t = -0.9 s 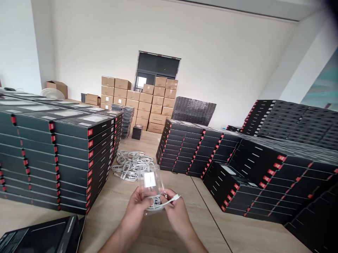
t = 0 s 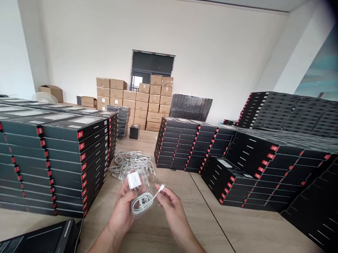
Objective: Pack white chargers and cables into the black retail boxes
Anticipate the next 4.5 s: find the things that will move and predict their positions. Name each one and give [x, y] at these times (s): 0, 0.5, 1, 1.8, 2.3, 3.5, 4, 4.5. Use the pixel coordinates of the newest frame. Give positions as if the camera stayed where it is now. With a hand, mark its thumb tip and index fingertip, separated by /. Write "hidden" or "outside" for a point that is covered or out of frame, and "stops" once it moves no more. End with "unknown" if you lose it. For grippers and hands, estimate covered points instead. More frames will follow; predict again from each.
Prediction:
clear plastic tray with white charger: [137, 188] [143, 191] [145, 193] [147, 196] [146, 197] [141, 196] stops
coiled white cable: [143, 202] [148, 207] [149, 209] [149, 214] [146, 216] [143, 214] stops
left hand: [139, 190]/[134, 173] [148, 194]/[142, 174] [150, 196]/[144, 174] [152, 201]/[150, 182] [149, 200]/[149, 183] [143, 199]/[144, 182] [143, 200]/[142, 180] [140, 202]/[143, 178]
right hand: [157, 191]/[156, 185] [156, 188]/[157, 193] [156, 186]/[159, 178] [155, 188]/[152, 182] [157, 196]/[151, 184] [156, 207]/[149, 182] [154, 199]/[147, 182] [163, 190]/[159, 179]

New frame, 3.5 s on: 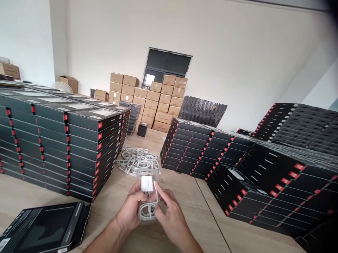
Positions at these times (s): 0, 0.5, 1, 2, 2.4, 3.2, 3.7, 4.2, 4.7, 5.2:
clear plastic tray with white charger: [147, 193] [147, 192] [147, 194] [157, 208] [163, 192] [164, 182] [166, 193] [171, 184] [163, 218] [159, 205]
coiled white cable: [148, 210] [148, 210] [148, 211] [154, 224] [155, 199] [153, 186] [155, 201] [178, 198] [173, 203] [167, 209]
black retail box with window: [46, 227] [46, 227] [46, 227] hidden hidden [132, 194] [144, 197] [165, 211] [164, 208] [162, 205]
right hand: [160, 206]/[155, 181] [159, 198]/[154, 180] [169, 191]/[166, 179] [172, 193]/[168, 189] [178, 190]/[176, 185] [179, 187]/[180, 178] [169, 202]/[165, 194] [186, 187]/[179, 183] [181, 191]/[174, 185] [177, 195]/[173, 193]

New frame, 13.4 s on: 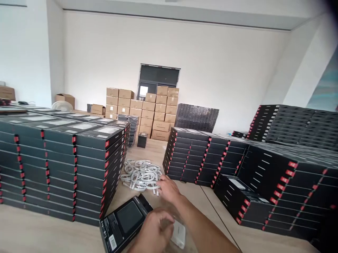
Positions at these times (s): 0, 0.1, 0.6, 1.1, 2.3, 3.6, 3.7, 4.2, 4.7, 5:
clear plastic tray with white charger: [178, 238] [178, 238] [178, 238] [178, 238] [178, 238] [178, 238] [178, 238] [178, 238] [179, 220] [172, 206]
coiled white cable: [157, 187] [156, 188] [157, 207] [172, 219] [169, 218] [170, 216] [170, 216] [193, 224] [196, 219] [181, 219]
left hand: [171, 228]/[177, 224] [167, 213]/[171, 215] [163, 200]/[165, 205] [176, 229]/[177, 223] [169, 208]/[169, 217] [174, 214]/[170, 220] [172, 210]/[170, 217] [168, 226]/[165, 230] [172, 229]/[168, 222] [171, 212]/[165, 200]
right hand: [160, 189]/[156, 188] [160, 189]/[158, 190] [169, 208]/[167, 201] [184, 200]/[181, 204] [175, 208]/[173, 215] [180, 202]/[176, 203] [182, 201]/[178, 204] [197, 196]/[190, 205] [202, 196]/[193, 196] [189, 201]/[179, 191]

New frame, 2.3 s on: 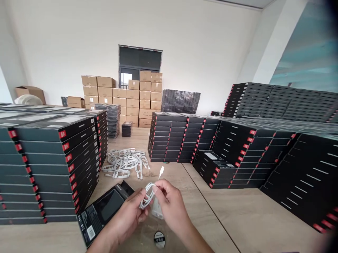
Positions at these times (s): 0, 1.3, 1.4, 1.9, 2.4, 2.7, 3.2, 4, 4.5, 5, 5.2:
clear plastic tray with white charger: [158, 219] [158, 219] [158, 219] [158, 219] [158, 196] [150, 185] [142, 179] [139, 185] stops
coiled white cable: [148, 195] [149, 194] [150, 193] [170, 196] [173, 191] [160, 194] [150, 190] [145, 198] [147, 198] [148, 202] [147, 200]
left hand: [147, 187]/[149, 195] [152, 191]/[151, 197] [151, 188]/[150, 194] [149, 202]/[146, 206] [153, 204]/[150, 198] [150, 189]/[146, 180] [145, 185]/[143, 179] [140, 190]/[140, 175] [143, 191]/[141, 174] [148, 193]/[144, 173] [147, 191]/[143, 172]
right hand: [153, 186]/[152, 192] [158, 180]/[156, 181] [160, 178]/[157, 181] [174, 171]/[168, 180] [178, 171]/[171, 172] [167, 177]/[159, 170] [162, 179]/[156, 170] [152, 186]/[149, 177] [155, 181]/[157, 183] [152, 184]/[155, 187] [154, 182]/[153, 184]

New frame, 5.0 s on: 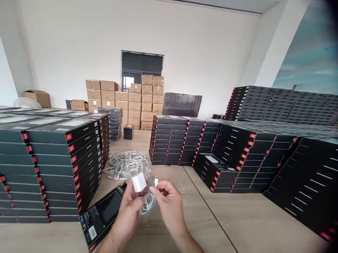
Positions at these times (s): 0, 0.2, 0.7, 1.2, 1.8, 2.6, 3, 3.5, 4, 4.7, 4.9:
black retail box with window: [102, 216] [102, 216] [102, 216] [102, 216] [102, 216] [102, 216] [102, 216] [108, 207] [123, 207] [118, 205] [120, 203]
clear plastic tray with white charger: [142, 190] [140, 189] [143, 192] [145, 196] [138, 193] [137, 194] [145, 206] [156, 189] [158, 173] [154, 176] [153, 176]
coiled white cable: [147, 203] [146, 202] [147, 206] [148, 211] [141, 208] [140, 209] [143, 225] [150, 198] [149, 178] [143, 182] [143, 183]
left hand: [148, 195]/[144, 175] [147, 193]/[143, 174] [148, 198]/[148, 177] [147, 205]/[150, 182] [139, 202]/[141, 180] [137, 202]/[141, 180] [141, 212]/[151, 187] [126, 210]/[126, 190] [138, 214]/[140, 179] [133, 205]/[135, 175] [135, 202]/[135, 173]
right hand: [152, 186]/[155, 189] [153, 184]/[152, 186] [154, 186]/[153, 176] [154, 187]/[148, 181] [153, 202]/[145, 177] [151, 192]/[146, 177] [159, 182]/[156, 173] [170, 177]/[170, 175] [175, 174]/[176, 166] [169, 176]/[172, 168] [169, 176]/[170, 167]

